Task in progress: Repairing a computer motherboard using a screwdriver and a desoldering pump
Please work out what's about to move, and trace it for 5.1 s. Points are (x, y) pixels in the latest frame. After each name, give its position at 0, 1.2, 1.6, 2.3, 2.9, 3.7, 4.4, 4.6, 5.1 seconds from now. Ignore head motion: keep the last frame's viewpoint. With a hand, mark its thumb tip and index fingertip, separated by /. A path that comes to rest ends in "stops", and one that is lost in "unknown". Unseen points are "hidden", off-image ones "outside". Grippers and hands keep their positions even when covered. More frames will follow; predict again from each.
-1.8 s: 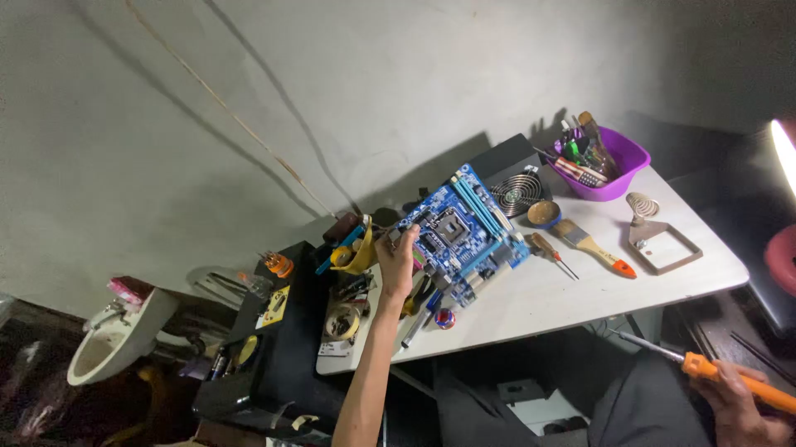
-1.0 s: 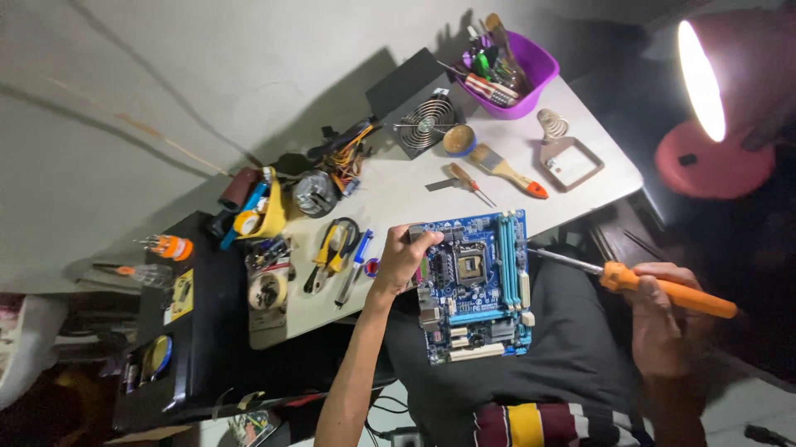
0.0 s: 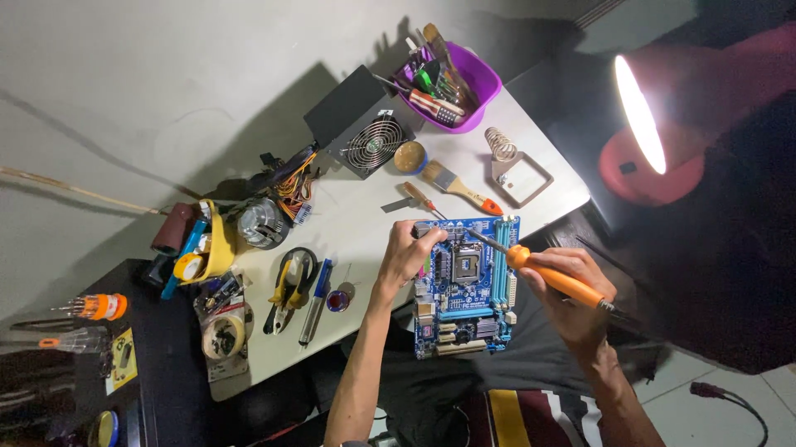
orange-handled soldering iron: (532, 263) (524, 261) (518, 268) (512, 272) (520, 271) (514, 268) (514, 276) (525, 259) (589, 281)
left hand: (445, 233)/(425, 248) (444, 232)/(426, 248) (444, 235)/(427, 250) (448, 233)/(430, 250) (453, 235)/(431, 249) (453, 230)/(437, 248) (446, 233)/(431, 249) (446, 235)/(434, 248) (440, 239)/(435, 262)
right hand: (522, 269)/(534, 259) (515, 268)/(525, 259) (508, 277)/(506, 271) (523, 289)/(510, 275) (525, 294)/(514, 269) (504, 283)/(500, 267) (507, 287)/(501, 276) (515, 268)/(518, 254) (596, 284)/(597, 276)

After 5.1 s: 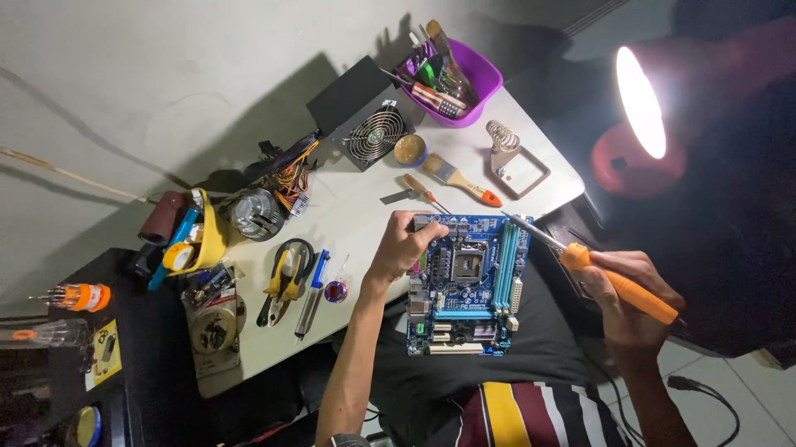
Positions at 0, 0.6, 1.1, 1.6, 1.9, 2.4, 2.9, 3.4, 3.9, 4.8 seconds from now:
blue computer motherboard: (465, 284) (463, 293) (466, 295) (466, 296) (466, 297) (465, 297) (466, 297) (466, 298) (460, 298) (462, 303)
orange-handled soldering iron: (587, 264) (556, 280) (538, 283) (535, 282) (532, 285) (532, 283) (533, 285) (534, 286) (530, 291) (532, 300)
left hand: (445, 225)/(438, 248) (437, 249)/(444, 235) (445, 242)/(444, 241) (447, 249)/(449, 249) (453, 251)/(446, 251) (445, 243)/(437, 244) (447, 246)/(441, 245) (449, 249)/(447, 247) (453, 240)/(431, 260) (450, 257)/(433, 274)
right hand: (593, 267)/(594, 260) (549, 290)/(560, 275) (528, 296)/(536, 280) (524, 294)/(533, 279) (523, 298)/(529, 283) (523, 294)/(529, 281) (525, 293)/(532, 282) (524, 297)/(532, 283) (528, 299)/(523, 288) (520, 312)/(532, 296)

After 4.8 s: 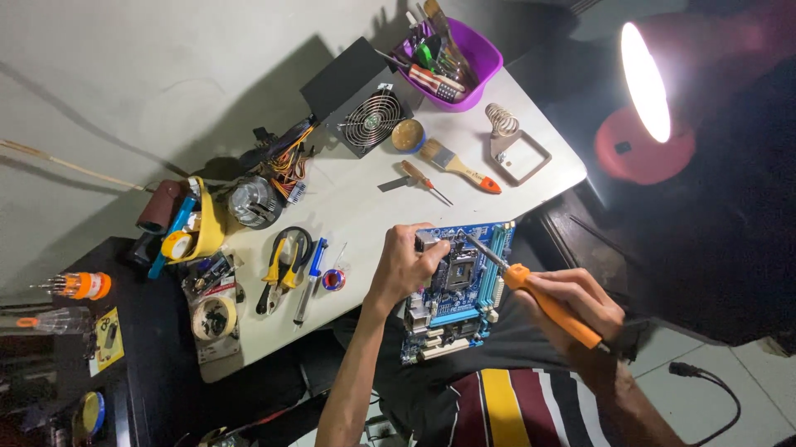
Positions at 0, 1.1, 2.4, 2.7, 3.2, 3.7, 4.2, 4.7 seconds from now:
blue computer motherboard: (458, 291) (439, 253) (436, 248) (438, 246) (425, 254) (414, 244) (401, 226) (400, 225)
orange-handled soldering iron: (529, 287) (544, 281) (542, 268) (543, 266) (590, 259) (576, 265) (559, 266) (557, 267)
left hand: (447, 244)/(429, 261) (466, 283)/(456, 256) (501, 278)/(477, 231) (501, 277)/(474, 231) (474, 291)/(464, 260) (444, 286)/(453, 268) (420, 271)/(433, 253) (445, 287)/(432, 254)
right hand: (517, 299)/(528, 283) (563, 290)/(550, 273) (560, 274)/(544, 264) (561, 274)/(544, 263) (613, 261)/(586, 257) (595, 264)/(574, 256) (576, 262)/(569, 264) (574, 265)/(558, 258)

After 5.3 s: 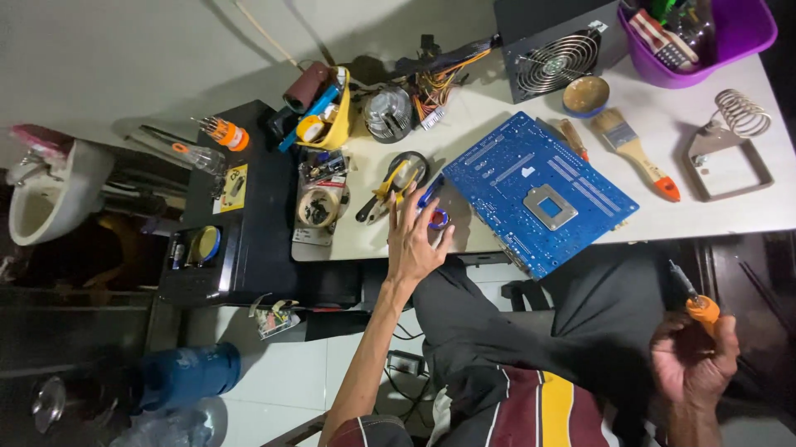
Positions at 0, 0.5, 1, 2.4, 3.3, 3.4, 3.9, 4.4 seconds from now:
blue computer motherboard: (540, 192) (540, 192) (540, 192) (540, 192) (546, 200) (538, 190) (513, 169) (506, 164)
orange-handled soldering iron: (704, 310) (701, 307) (688, 300) (639, 300) (634, 296) (629, 288) (608, 251) (603, 244)
blue and silver desoldering pump: (422, 205) (422, 205) (417, 200) (575, 225) (541, 274) (515, 253) (474, 225) (458, 211)
left hand: (452, 225)/(438, 198) (406, 201)/(390, 173) (422, 206)/(419, 191) (606, 251)/(578, 227) (562, 266)/(539, 272) (546, 253)/(515, 251) (512, 219)/(470, 226) (503, 213)/(459, 217)
right hand: (730, 321)/(715, 312) (725, 315)/(711, 309) (713, 308)/(705, 302) (657, 303)/(651, 299) (651, 300)/(641, 289) (643, 297)/(638, 281) (620, 262)/(617, 243) (613, 252)/(613, 233)

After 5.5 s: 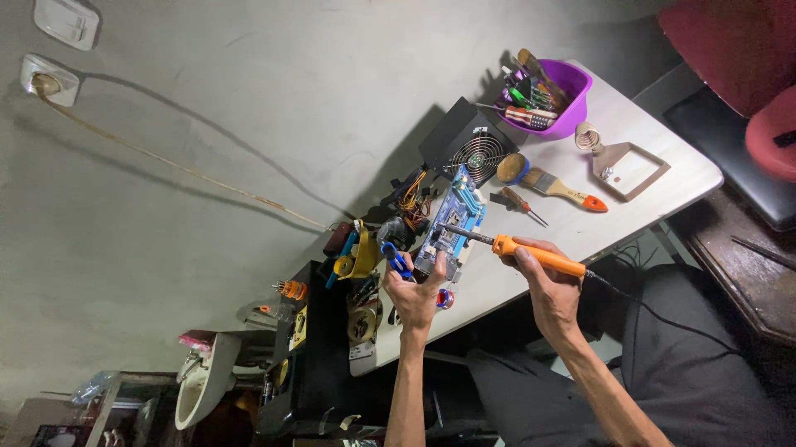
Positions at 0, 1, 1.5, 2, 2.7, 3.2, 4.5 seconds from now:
blue computer motherboard: (451, 225) (451, 225) (449, 225) (477, 250) (466, 259) stops
orange-handled soldering iron: (512, 248) (508, 250) (508, 254) (574, 283) (598, 293) (591, 289) (594, 286)
blue and silver desoldering pump: (398, 262) (397, 262) (398, 265) (480, 306) (510, 315) (453, 246) (434, 242)
left hand: (443, 253)/(415, 269) (442, 254)/(414, 270) (454, 261)/(424, 275) (518, 295)/(487, 309) (548, 332)/(507, 319) (435, 236)/(450, 220) (383, 220)/(423, 250)
right hand: (518, 249)/(517, 237) (513, 252)/(514, 239) (518, 259)/(517, 245) (592, 284)/(580, 277) (619, 291)/(601, 285) (607, 287)/(602, 288) (611, 285)/(604, 283)

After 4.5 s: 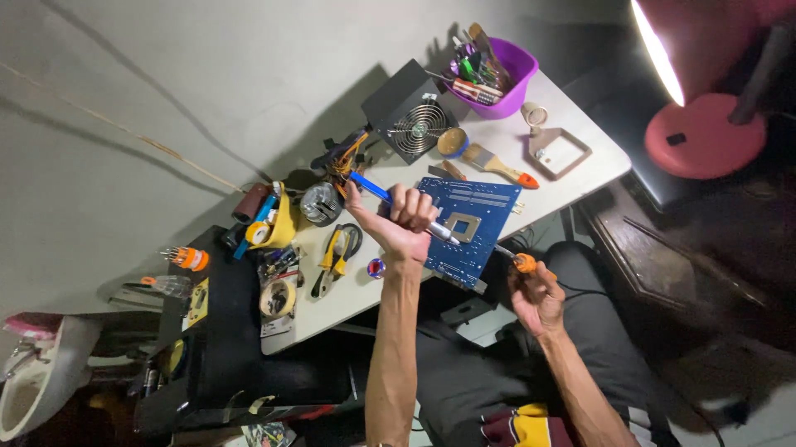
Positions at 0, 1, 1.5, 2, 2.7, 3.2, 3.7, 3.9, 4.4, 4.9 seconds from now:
blue and silver desoldering pump: (404, 209) (429, 201) (435, 202) (431, 190) (423, 196) (426, 197) (427, 196) (428, 196) (431, 197) (391, 225)
left hand: (348, 179)/(390, 217) (403, 188)/(418, 189) (415, 195)/(426, 189) (418, 180)/(410, 152) (412, 187)/(404, 163) (418, 190)/(412, 165) (422, 190)/(415, 167) (423, 190)/(416, 167) (426, 192)/(424, 171) (387, 221)/(382, 200)

